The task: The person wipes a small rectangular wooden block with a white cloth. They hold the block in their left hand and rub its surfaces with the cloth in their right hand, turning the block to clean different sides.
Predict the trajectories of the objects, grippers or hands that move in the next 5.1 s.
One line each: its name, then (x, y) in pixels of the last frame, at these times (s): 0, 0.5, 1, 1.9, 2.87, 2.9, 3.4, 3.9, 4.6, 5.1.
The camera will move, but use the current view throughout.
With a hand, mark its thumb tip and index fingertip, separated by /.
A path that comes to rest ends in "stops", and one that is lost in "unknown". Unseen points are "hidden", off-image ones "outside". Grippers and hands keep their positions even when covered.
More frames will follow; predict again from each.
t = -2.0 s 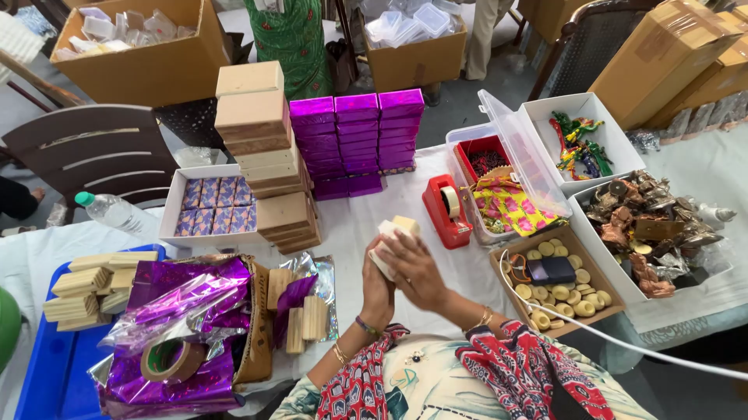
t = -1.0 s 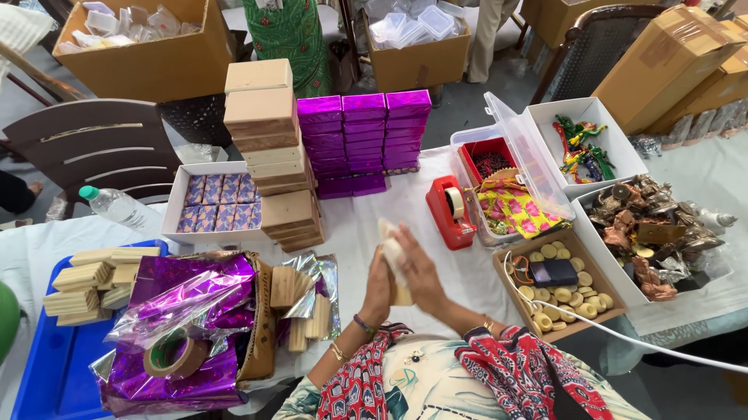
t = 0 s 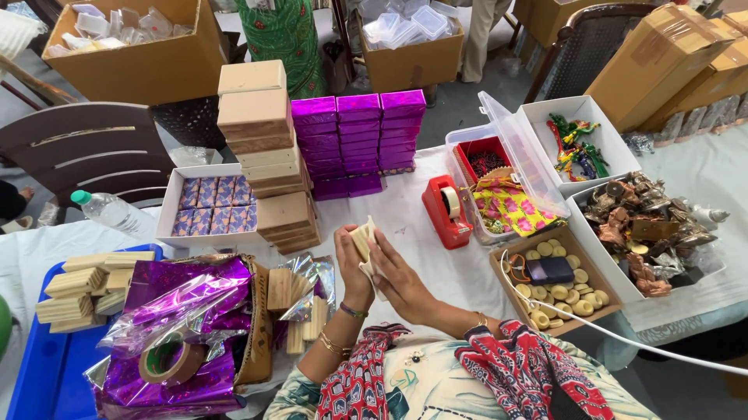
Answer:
small wooden block: (363, 246) (360, 249) (363, 250) (383, 264) (417, 266) (417, 262) (389, 248) (372, 251) (393, 266) (376, 262)
white cloth: (373, 255) (370, 254) (373, 252) (394, 286) (432, 235) (430, 234) (435, 232) (380, 241) (386, 220) (373, 228)
left hand: (341, 235)/(358, 231) (337, 241)/(356, 235) (341, 242)/(360, 237) (365, 251)/(381, 246) (410, 256)/(426, 247) (410, 256)/(425, 245) (392, 243)/(395, 237) (370, 253)/(378, 242) (386, 258)/(395, 253) (369, 262)/(373, 247)
right hand: (376, 277)/(369, 241) (374, 280)/(368, 243) (378, 282)/(374, 246) (379, 260)/(373, 230) (424, 226)/(425, 219) (425, 224)/(426, 216) (449, 208)/(444, 215) (383, 251)/(384, 220) (395, 223)/(396, 201) (377, 243)/(383, 211)

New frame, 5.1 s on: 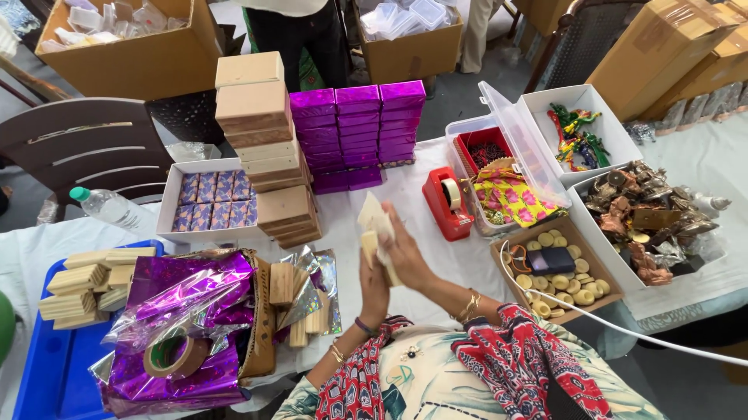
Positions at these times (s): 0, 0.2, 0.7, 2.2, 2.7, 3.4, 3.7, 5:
small wooden block: (379, 254) (358, 241) (376, 242) (388, 242) (384, 240) (388, 237) (392, 249) (380, 233)
white cloth: (375, 220) (371, 243) (382, 237) (394, 232) (392, 232) (396, 230) (394, 220) (393, 241)
left hand: (372, 255)/(375, 239) (352, 245)/(357, 234) (361, 241)/(356, 216) (384, 244)/(375, 221) (373, 244)/(372, 219) (379, 241)/(371, 214) (385, 249)/(377, 221) (372, 242)/(358, 217)
right hand: (380, 235)/(385, 203) (371, 257)/(376, 222) (379, 254)/(389, 215) (396, 241)/(409, 207) (389, 240)/(402, 205) (395, 242)/(407, 209) (397, 229)/(409, 196) (390, 247)/(398, 220)

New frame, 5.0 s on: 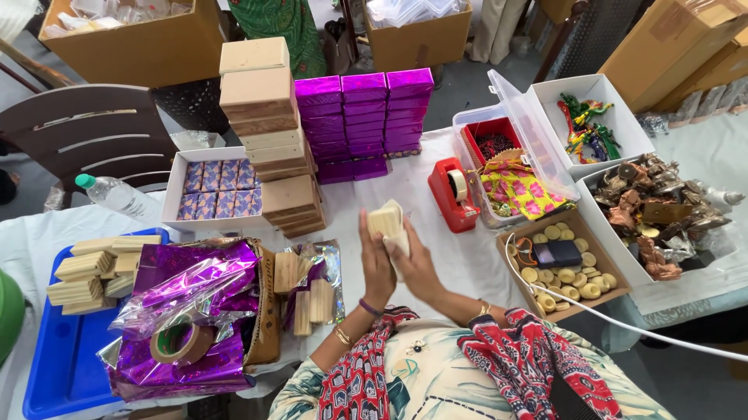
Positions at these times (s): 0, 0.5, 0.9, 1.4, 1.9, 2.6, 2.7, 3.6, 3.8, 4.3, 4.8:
small wooden block: (383, 226) (399, 259) (399, 243) (423, 218) (441, 213) (429, 185) (431, 189) (440, 198) (459, 213) (457, 211) (447, 195)
white cloth: (396, 234) (393, 228) (400, 222) (455, 176) (437, 173) (441, 207) (440, 192) (443, 195) (447, 176) (448, 176) (450, 189)
left hand: (375, 235)/(361, 210) (383, 239)/(411, 256) (414, 255)/(406, 230) (432, 226)/(423, 215) (438, 208)/(421, 188) (419, 189)/(410, 169) (423, 196)/(412, 176) (433, 205)/(418, 183) (450, 205)/(437, 180) (449, 204)/(437, 178) (439, 198)/(423, 174)
right hand: (393, 241)/(401, 213) (399, 226)/(390, 223) (400, 208)/(400, 219) (483, 159)/(465, 158) (453, 175)/(442, 159) (449, 202)/(445, 178) (449, 190)/(439, 169) (453, 200)/(446, 177) (463, 181)/(451, 164) (462, 182)/(456, 161) (460, 193)/(463, 166)

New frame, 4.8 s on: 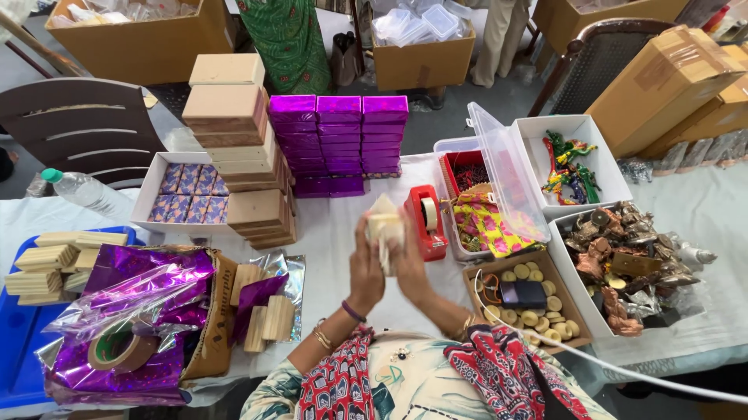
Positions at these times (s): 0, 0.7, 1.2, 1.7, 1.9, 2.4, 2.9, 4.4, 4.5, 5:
small wooden block: (385, 236) (385, 241) (394, 255) (388, 260) (368, 226) (375, 224) (357, 231) (368, 222) (380, 237) (384, 242)
white cloth: (389, 229) (392, 236) (392, 221) (385, 223) (379, 241) (384, 234) (373, 260) (384, 250) (384, 221) (385, 218)
left hand: (374, 238)/(364, 210) (382, 247)/(364, 217) (388, 252)/(373, 221) (383, 258)/(368, 228) (361, 232)/(348, 205) (367, 229)/(357, 204) (347, 235)/(334, 206) (360, 229)/(345, 200) (374, 241)/(359, 213) (375, 242)/(362, 213)
right hand: (397, 235)/(406, 206) (398, 247)/(404, 217) (401, 232)/(400, 205) (396, 231)/(384, 225) (388, 238)/(379, 234) (390, 233)/(381, 226) (374, 253)/(370, 235) (384, 247)/(386, 220) (391, 229)/(387, 212) (392, 228)/(390, 207)

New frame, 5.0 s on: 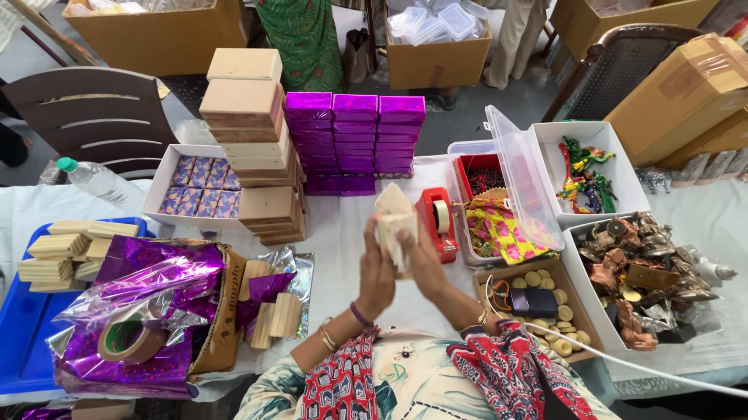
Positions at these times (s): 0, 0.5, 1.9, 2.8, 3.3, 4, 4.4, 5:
small wooden block: (395, 243) (389, 238) (390, 248) (377, 245) (384, 258) (370, 234) (385, 228) (387, 242)
white cloth: (396, 218) (394, 221) (391, 207) (384, 221) (388, 223) (369, 241) (390, 234) (386, 213)
left hand: (387, 242)/(373, 212) (384, 242)/(371, 210) (390, 241)/(397, 231) (370, 250)/(364, 207) (376, 249)/(380, 220) (384, 257)/(385, 242) (372, 243)/(389, 228) (377, 248)/(393, 241)
right hand: (404, 229)/(401, 207) (403, 230)/(392, 219) (406, 201)/(398, 198) (382, 232)/(384, 215) (417, 223)/(401, 211) (365, 262)/(375, 218) (385, 254)/(401, 216) (385, 231)/(398, 200)

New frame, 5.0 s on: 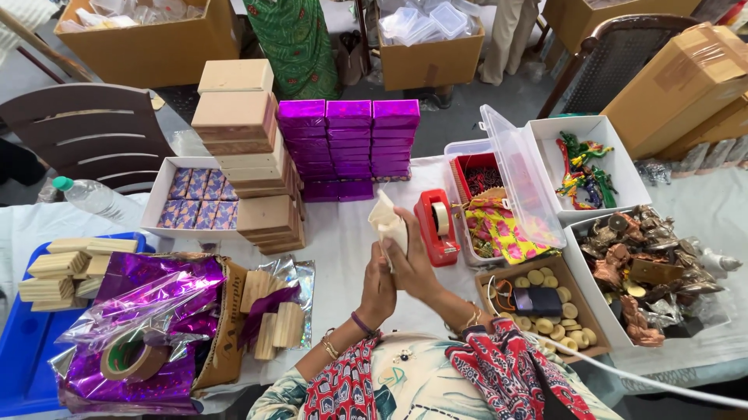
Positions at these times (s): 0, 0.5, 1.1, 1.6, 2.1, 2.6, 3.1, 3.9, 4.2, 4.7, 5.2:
small wooden block: (390, 251) (394, 277) (384, 253) (390, 236) (386, 237) (387, 234) (393, 266) (373, 267) (393, 279) (394, 257) (378, 254)
white cloth: (388, 222) (394, 239) (395, 232) (398, 241) (398, 233) (393, 243) (381, 238) (370, 258) (390, 269) (394, 236) (383, 239)
left hand: (381, 258)/(396, 249) (379, 247)/(412, 263) (376, 245)/(393, 239) (373, 247)/(393, 235) (369, 250)/(390, 239) (370, 246)/(382, 223) (411, 288)/(406, 259) (398, 279)/(392, 262) (414, 298)/(406, 279) (413, 273)/(398, 241) (360, 243)/(378, 231)
right hand: (388, 240)/(400, 208) (396, 247)/(388, 237) (393, 251)/(390, 229) (397, 262)/(411, 224) (397, 255)/(411, 218) (390, 263)/(403, 226) (396, 244)/(384, 236) (373, 273)/(364, 244) (386, 262)/(389, 254) (414, 233)/(388, 235) (390, 266)/(383, 232)

